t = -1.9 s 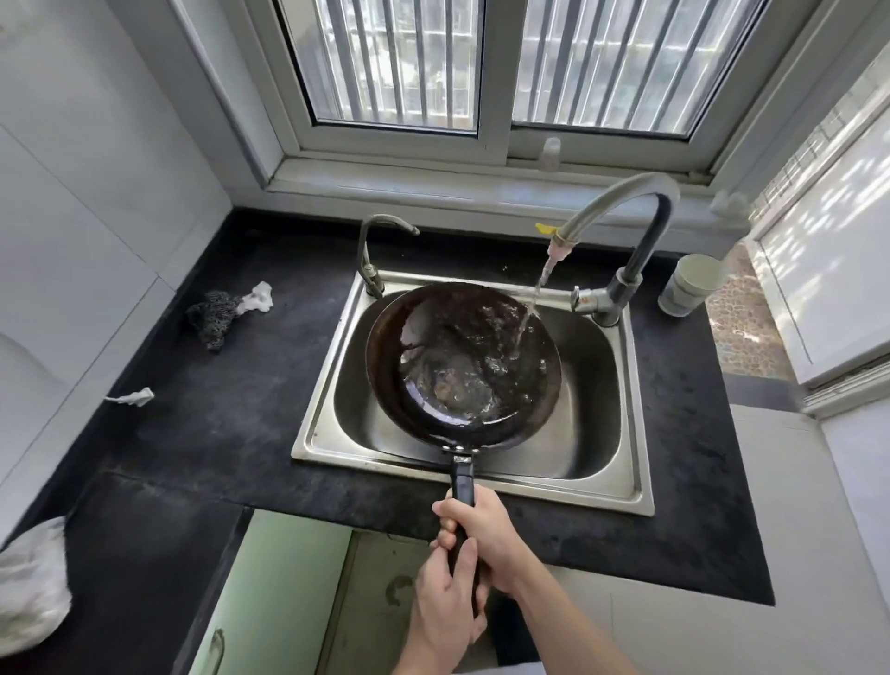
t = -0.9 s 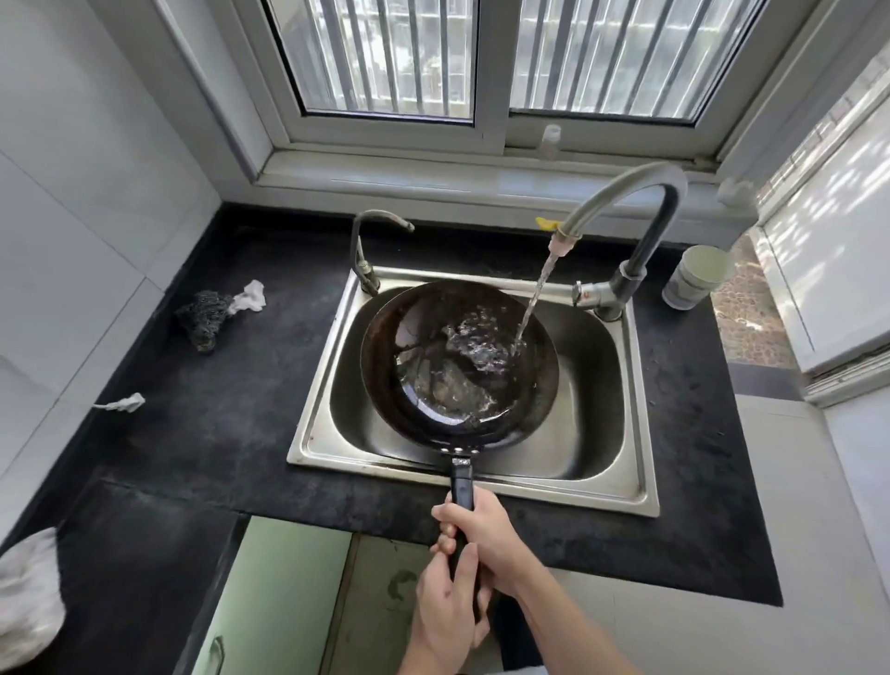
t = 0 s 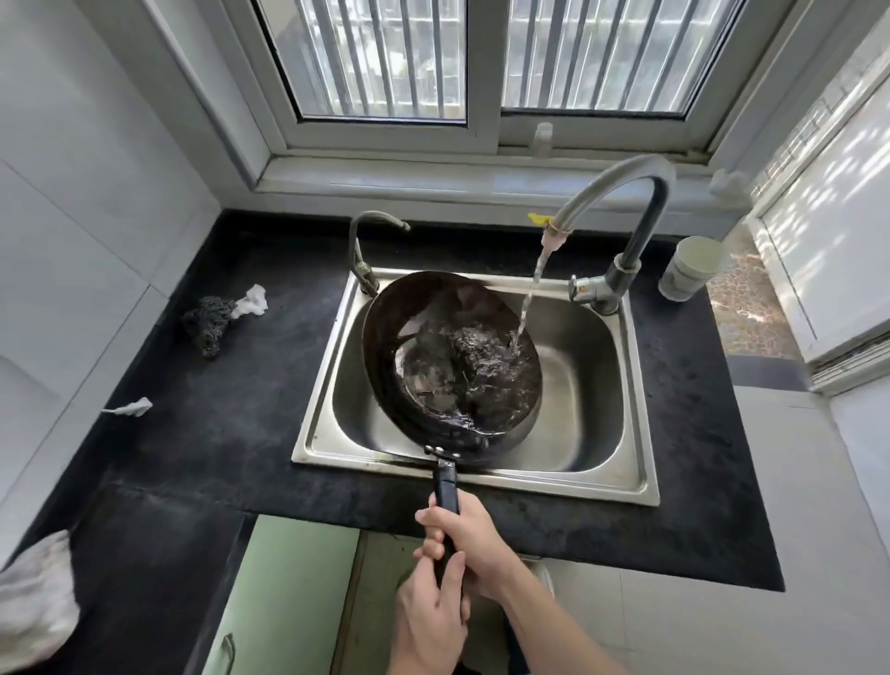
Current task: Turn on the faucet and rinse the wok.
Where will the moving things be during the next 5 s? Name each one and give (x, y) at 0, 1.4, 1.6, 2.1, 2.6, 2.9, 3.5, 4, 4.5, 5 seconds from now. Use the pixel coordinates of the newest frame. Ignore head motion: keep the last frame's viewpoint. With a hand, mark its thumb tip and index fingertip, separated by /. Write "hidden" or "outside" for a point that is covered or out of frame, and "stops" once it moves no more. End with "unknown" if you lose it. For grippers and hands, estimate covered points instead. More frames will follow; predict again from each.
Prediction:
dark wok with black handle: (452, 366) (460, 364) (467, 367) (505, 381) (472, 385) (454, 378) (465, 375) (451, 373) (445, 365) (425, 370)
left hand: (455, 557)/(454, 552) (480, 569)/(473, 553) (484, 570)/(478, 556) (499, 553)/(503, 574) (485, 574)/(477, 555) (489, 561)/(475, 554) (504, 556)/(490, 560) (476, 565)/(443, 543) (468, 566)/(446, 539) (473, 564)/(487, 574)
right hand: (418, 523)/(437, 517) (436, 531)/(457, 524) (441, 532)/(462, 521) (471, 521)/(487, 529) (453, 538)/(470, 540) (440, 532)/(460, 530) (452, 523)/(474, 515) (426, 528)/(439, 529) (429, 528)/(448, 521) (429, 531)/(436, 515)

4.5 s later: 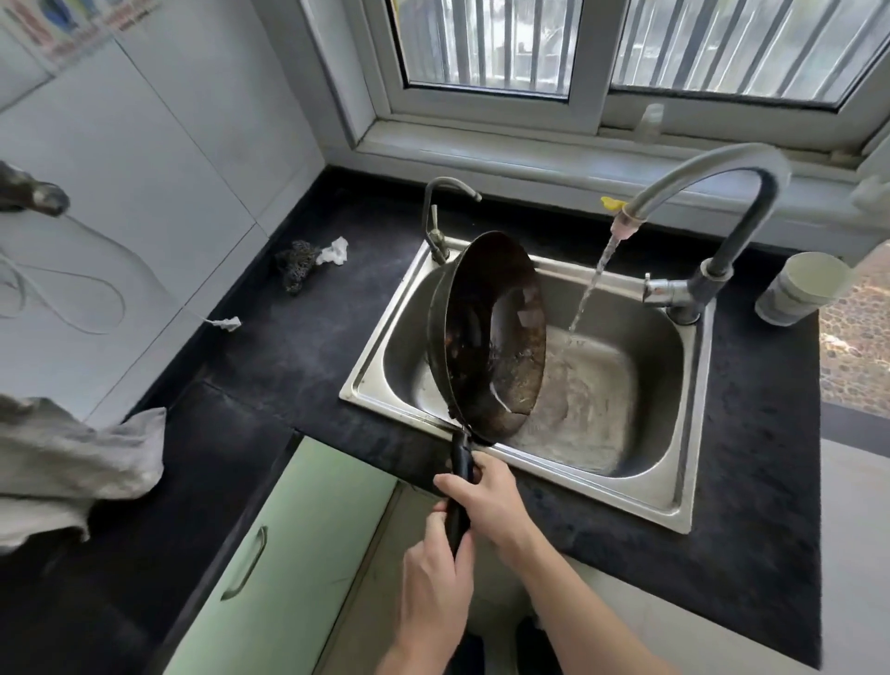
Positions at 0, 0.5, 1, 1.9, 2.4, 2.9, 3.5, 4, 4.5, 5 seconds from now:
dark wok with black handle: (487, 337) (466, 337) (448, 328) (481, 356) (527, 350) (555, 348) (582, 364) (582, 366) (545, 349) (540, 328)
left hand: (465, 526)/(451, 498) (468, 525)/(481, 539) (479, 509)/(478, 536) (467, 526)/(452, 518) (507, 524)/(497, 522) (545, 485)/(525, 488) (551, 494)/(522, 481) (541, 495)/(511, 504) (535, 463)/(522, 498) (559, 402)/(564, 440)
right hand: (439, 484)/(458, 482) (438, 485)/(450, 475) (431, 472)/(440, 466) (426, 462)/(436, 457) (469, 451)/(474, 451) (501, 424)/(504, 441) (521, 428)/(520, 440) (517, 429)/(520, 443) (496, 417)/(505, 433) (509, 393)/(521, 402)

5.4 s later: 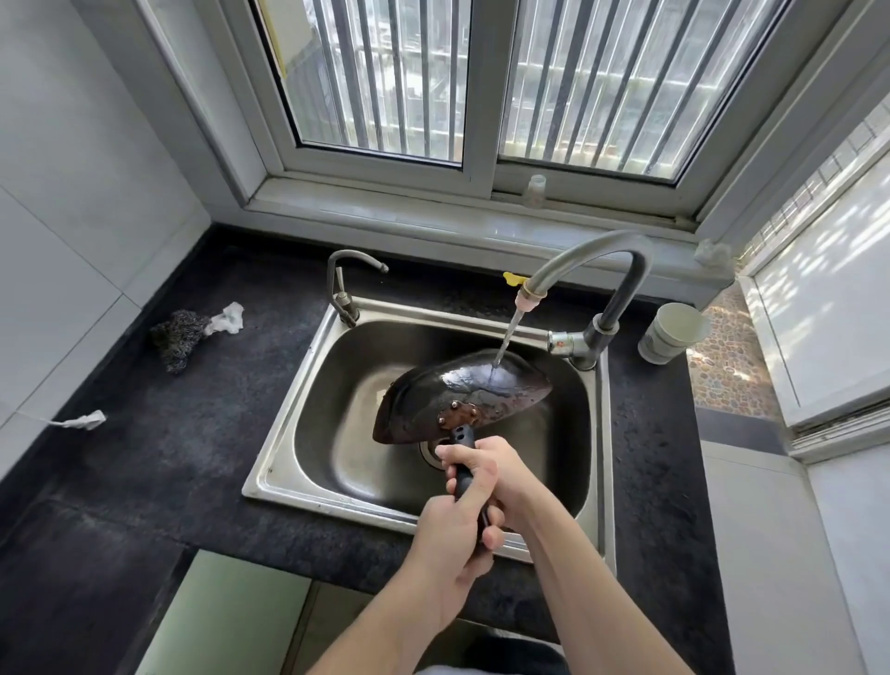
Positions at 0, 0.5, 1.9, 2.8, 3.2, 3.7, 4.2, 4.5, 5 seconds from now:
dark wok with black handle: (462, 398) (470, 430) (505, 417) (515, 371) (506, 379) (487, 406) (444, 467) (434, 485) (440, 473)
left hand: (496, 469)/(503, 505) (495, 569)/(474, 601) (503, 489)/(477, 506) (540, 418)/(519, 431) (537, 455)/(510, 462) (510, 527)/(488, 510) (452, 663)/(441, 643) outside/(419, 673) outside
right hand: (437, 456)/(450, 471) (434, 509)/(446, 526) (451, 445)/(452, 458) (454, 392)/(466, 422) (445, 412)/(462, 439) (421, 471)/(442, 474) (390, 546)/(405, 558) (377, 574)/(390, 591) (395, 589)/(405, 594)

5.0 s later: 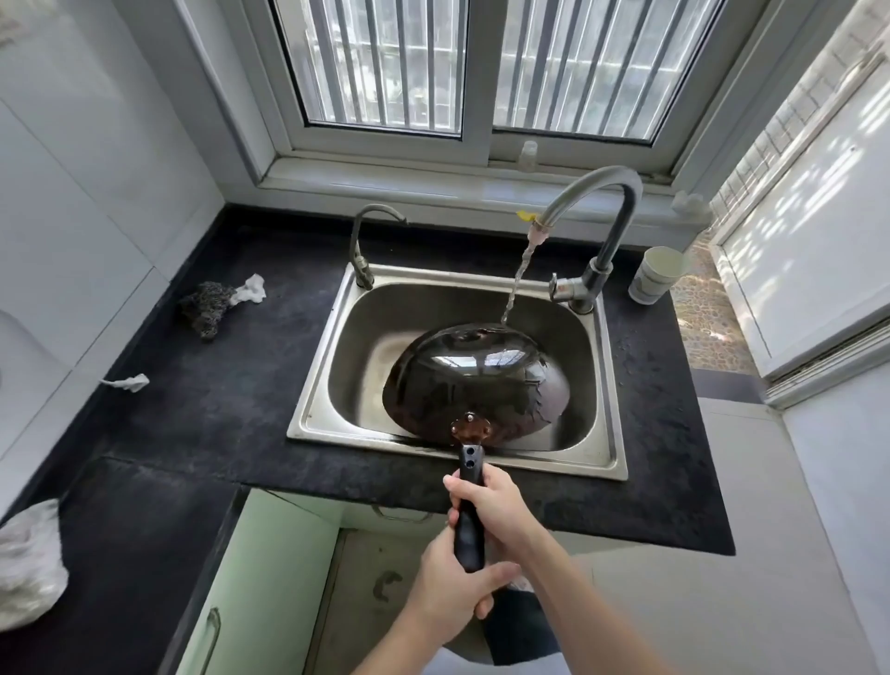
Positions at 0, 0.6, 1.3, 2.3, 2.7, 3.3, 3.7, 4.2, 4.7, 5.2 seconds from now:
dark wok with black handle: (476, 385) (498, 351) (498, 370) (499, 359) (499, 359) (499, 347) (452, 338) (470, 367) (465, 360) (469, 357)
left hand: (517, 575)/(492, 547) (529, 538)/(503, 500) (517, 532)/(508, 528) (480, 515)/(469, 513) (455, 493)/(457, 500) (429, 455)/(422, 473) (412, 464)/(407, 478) (469, 519)/(483, 507) (483, 484)/(475, 505) (483, 482)/(473, 507)
right hand: (445, 486)/(454, 490) (463, 462)/(470, 460) (456, 460)/(460, 472) (450, 472)/(456, 479) (448, 450)/(434, 444) (428, 417)/(420, 417) (395, 416)/(395, 425) (434, 465)/(443, 472) (478, 409)/(499, 417) (543, 278)/(569, 275)

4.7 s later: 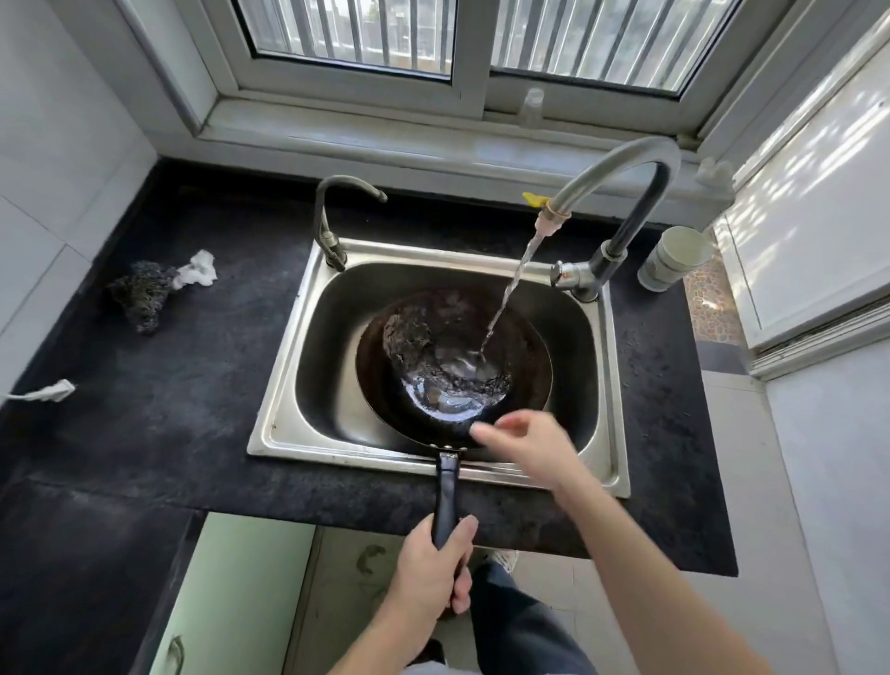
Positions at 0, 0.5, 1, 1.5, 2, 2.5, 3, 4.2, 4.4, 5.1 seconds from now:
dark wok with black handle: (455, 372) (459, 368) (462, 368) (458, 374) (453, 386) (409, 383) (366, 392) (397, 405) (414, 397) (461, 366)
left hand: (474, 523)/(465, 547) (474, 520)/(462, 550) (479, 529)/(467, 547) (472, 547)/(462, 564) (458, 541)/(455, 572) (415, 587)/(408, 616) (419, 597)/(401, 634) (481, 640)/(464, 667) (481, 633)/(460, 653) (521, 577)/(495, 598)
right hand: (470, 430)/(492, 431) (547, 268)/(577, 263) (575, 263)/(595, 273) (491, 438)/(502, 447) (412, 502)/(415, 519) (351, 532)/(373, 545) (336, 540)/(366, 565) (393, 576)/(409, 584) (401, 567)/(417, 583) (428, 522)/(453, 528)

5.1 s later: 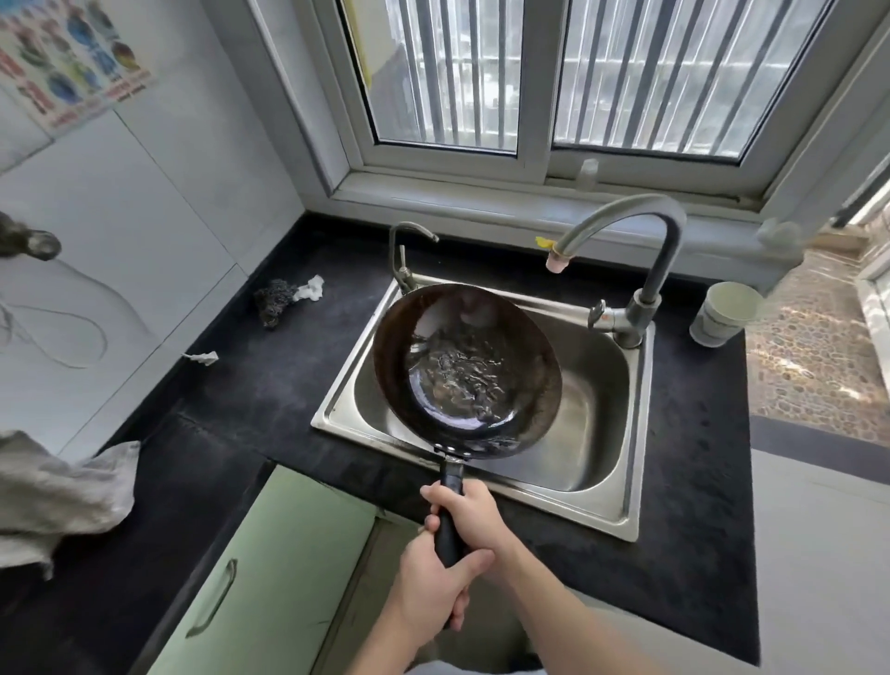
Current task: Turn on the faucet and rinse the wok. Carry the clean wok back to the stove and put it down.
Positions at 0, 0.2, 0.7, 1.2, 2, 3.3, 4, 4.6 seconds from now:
dark wok with black handle: (467, 372) (478, 374) (487, 361) (501, 356) (466, 361) (469, 366) (357, 396) (239, 435)
left hand: (484, 560)/(459, 571) (496, 559)/(467, 564) (502, 561)/(450, 531) (488, 541)/(447, 532) (470, 535)/(465, 556) (444, 537)/(453, 571) (358, 602)/(350, 636) outside
right hand: (421, 497)/(438, 505) (424, 495)/(443, 514) (412, 490)/(427, 510) (422, 491)/(438, 504) (414, 490)/(428, 518) (405, 486)/(427, 511) (315, 542)/(327, 547) (237, 628)/(256, 621)

